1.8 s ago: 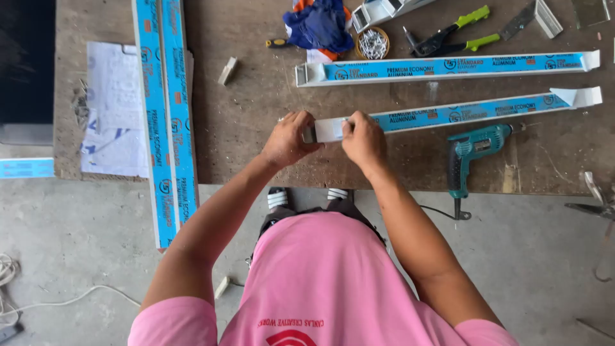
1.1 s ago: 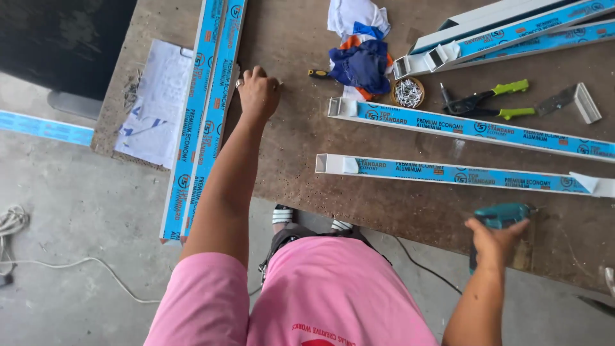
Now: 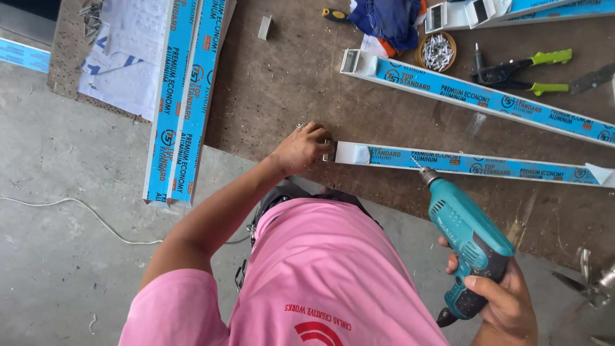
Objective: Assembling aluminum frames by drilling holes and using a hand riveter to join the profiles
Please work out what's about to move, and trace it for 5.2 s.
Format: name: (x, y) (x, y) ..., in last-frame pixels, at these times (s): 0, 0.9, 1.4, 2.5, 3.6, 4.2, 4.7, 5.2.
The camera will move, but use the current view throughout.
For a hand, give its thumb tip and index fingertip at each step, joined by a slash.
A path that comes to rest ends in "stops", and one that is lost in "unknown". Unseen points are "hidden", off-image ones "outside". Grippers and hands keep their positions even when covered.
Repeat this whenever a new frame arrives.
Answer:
aluminum profile with blue film: (476, 165) (467, 163) (468, 161) (468, 159) (464, 157) (466, 158) stops
teal electric drill: (469, 237) (386, 209) (363, 189) (357, 177) (346, 153) (345, 155) (341, 153) (342, 161)
left hand: (322, 158)/(330, 152) (327, 164)/(332, 137) stops
right hand: (470, 274)/(468, 226) (412, 264)/(410, 201) (395, 248)/(392, 189) (391, 238)/(387, 182) (403, 221)/(378, 163) (409, 223)/(376, 162) (416, 215)/(373, 162) (416, 213)/(370, 162)

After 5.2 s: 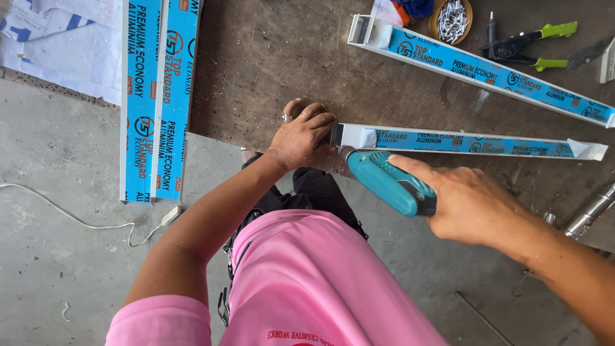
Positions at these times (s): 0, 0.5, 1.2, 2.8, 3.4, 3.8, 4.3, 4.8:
aluminum profile with blue film: (471, 143) (482, 142) (477, 147) (462, 143) (459, 142) (456, 144) (470, 140) (473, 147)
teal electric drill: (390, 182) (417, 172) (506, 200) (498, 192) stops
hand riveter with green grips: (525, 47) (525, 47) (525, 47) (546, 63) (512, 121) (485, 169) (442, 244) (365, 217)
small blind rivet: hidden hidden hidden hidden hidden hidden (490, 203) (379, 165)
left hand: (331, 148)/(335, 122) (333, 148)/(334, 121) (328, 152)/(331, 121) (333, 144)/(329, 140) (331, 144)/(329, 143) (328, 142)/(328, 141) (337, 149)/(336, 139) (389, 159)/(381, 159)
right hand: (441, 216)/(389, 159) (463, 216)/(423, 149) (476, 204)/(524, 204) (538, 69)/(538, 79) unknown

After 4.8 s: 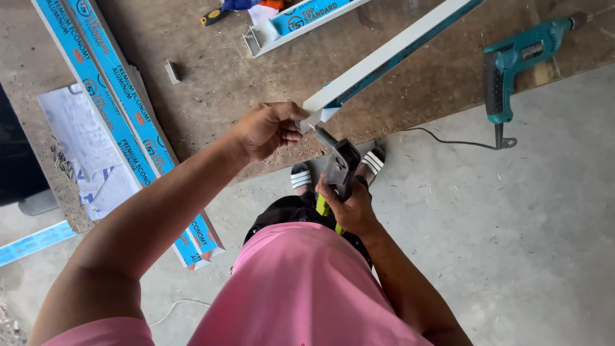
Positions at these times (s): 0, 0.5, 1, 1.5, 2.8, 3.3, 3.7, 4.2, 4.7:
aluminum profile with blue film: (408, 43) (410, 45) (411, 39) (416, 39) (437, 28) (422, 16) (452, 22) stops
hand riveter with green grips: (338, 175) (339, 171) (339, 170) (337, 162) (349, 169) (369, 156) (466, 237) (580, 150) outside
left hand: (307, 115)/(305, 120) (314, 119)/(314, 124) (312, 114)/(311, 120) (314, 118)/(312, 124) (316, 118)/(315, 125) (301, 105)/(298, 105) (297, 88)/(282, 69) outside outside
right hand: (320, 187)/(319, 177) (318, 185)/(320, 178) (319, 181)/(336, 176) (314, 175)/(336, 177) (342, 186)/(351, 155) (342, 159)/(356, 160) (461, 244)/(468, 256) (541, 169)/(546, 175) (577, 79)/(543, 81)

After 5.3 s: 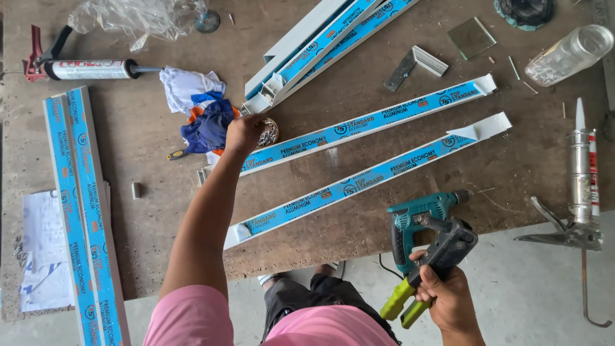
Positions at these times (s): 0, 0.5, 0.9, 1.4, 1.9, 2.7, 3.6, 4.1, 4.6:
aluminum profile with blue film: (370, 179) (370, 179) (370, 179) (370, 179) (370, 179) (370, 179) (354, 189) (348, 191) (343, 191)
teal electric drill: (416, 213) (416, 213) (416, 213) (416, 213) (416, 213) (436, 218) (253, 259) (222, 257) (211, 254)
hand riveter with green grips: (437, 264) (392, 240) (396, 231) (423, 199) (320, 197) (168, 236) stops
small blind rivet: hidden (386, 187) (389, 179) (355, 158) (326, 140) (164, 188) stops
left hand: (266, 125)/(266, 116) (378, 180)/(368, 177) (397, 183)/(387, 178) (410, 229)/(384, 168) (305, 234)/(285, 217) (209, 261)/(186, 231) (227, 256)/(220, 233) stops
right hand: (424, 268)/(413, 258) (400, 245)/(376, 244) (401, 235)/(376, 237) (397, 206)/(384, 213) (321, 221)/(287, 204) (408, 224)/(453, 215) (256, 295)/(247, 245) (219, 289)/(215, 241) (206, 281)/(201, 238)

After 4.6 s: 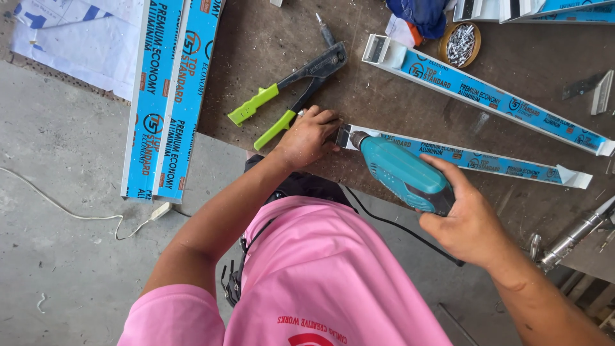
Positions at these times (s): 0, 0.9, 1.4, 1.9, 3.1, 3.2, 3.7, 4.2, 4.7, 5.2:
aluminum profile with blue film: (467, 159) (477, 157) (471, 159) (472, 155) (463, 159) (464, 158) (470, 158) (470, 158) (470, 155) (473, 145)
teal electric drill: (406, 174) (397, 148) (398, 157) (396, 160) (400, 157) (403, 159) (560, 260) (493, 210) (514, 237) (514, 237)
hand riveter with green grips: (292, 90) (292, 90) (292, 90) (292, 90) (292, 90) (292, 90) (295, 79) (353, 107) (390, 212) (356, 219)
small blind rivet: (318, 17) (318, 17) (318, 17) (318, 17) (318, 17) (318, 17) (313, 14) (368, 35) (414, 164) (378, 167)
left hand: (337, 149)/(342, 121) (340, 151)/(343, 124) (339, 152)/(342, 122) (338, 151)/(341, 120) (338, 149)/(343, 119) (338, 149)/(342, 119) (323, 100)/(312, 62) (368, 135)/(364, 102) (332, 156)/(343, 132) (383, 144)/(379, 145)
right hand: (425, 213)/(421, 156) (428, 183)/(409, 125) (428, 196)/(409, 133) (433, 196)/(404, 136) (440, 196)/(409, 134) (442, 198)/(413, 137) (528, 284)/(558, 252) (466, 193)/(499, 203) (382, 217)/(385, 206) (342, 223)/(341, 218)

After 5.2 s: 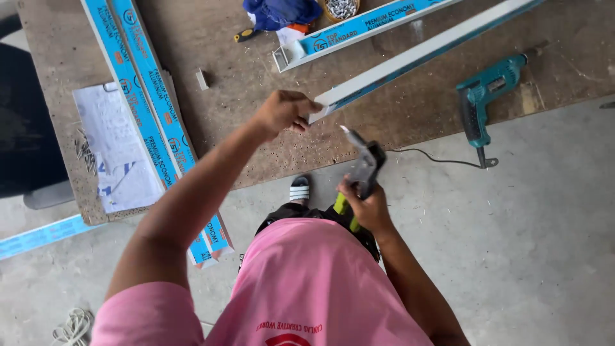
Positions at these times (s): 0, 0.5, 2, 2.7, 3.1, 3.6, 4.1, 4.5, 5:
aluminum profile with blue film: (428, 51) (429, 43) (462, 30) (460, 26) (467, 23) (459, 32) (453, 38) stops
hand riveter with green grips: (361, 180) (347, 168) (353, 163) (355, 155) (361, 152) (413, 170) (472, 231) (502, 180) (451, 165)
blue and orange cloth: (283, 12) (283, 12) (283, 12) (283, 12) (283, 12) (283, 12) outside (273, 152) (299, 89)
small blind rivet: (344, 129) (329, 116) hidden hidden hidden hidden hidden hidden hidden
left hand: (314, 109)/(316, 113) (335, 85)/(332, 98) (329, 90)/(330, 100) (335, 91)/(330, 104) (333, 90)/(330, 100) (306, 101)/(303, 96) (316, 9)/(309, 2) (298, 161)/(290, 153) (294, 95)/(288, 92)
right hand: (340, 188)/(340, 185) (328, 171)/(327, 172) (335, 169)/(343, 174) (333, 165)/(348, 172) (341, 165)/(348, 164) (393, 170)/(394, 189) (455, 218)/(448, 240) (485, 180)/(485, 202) (440, 171)/(450, 190)

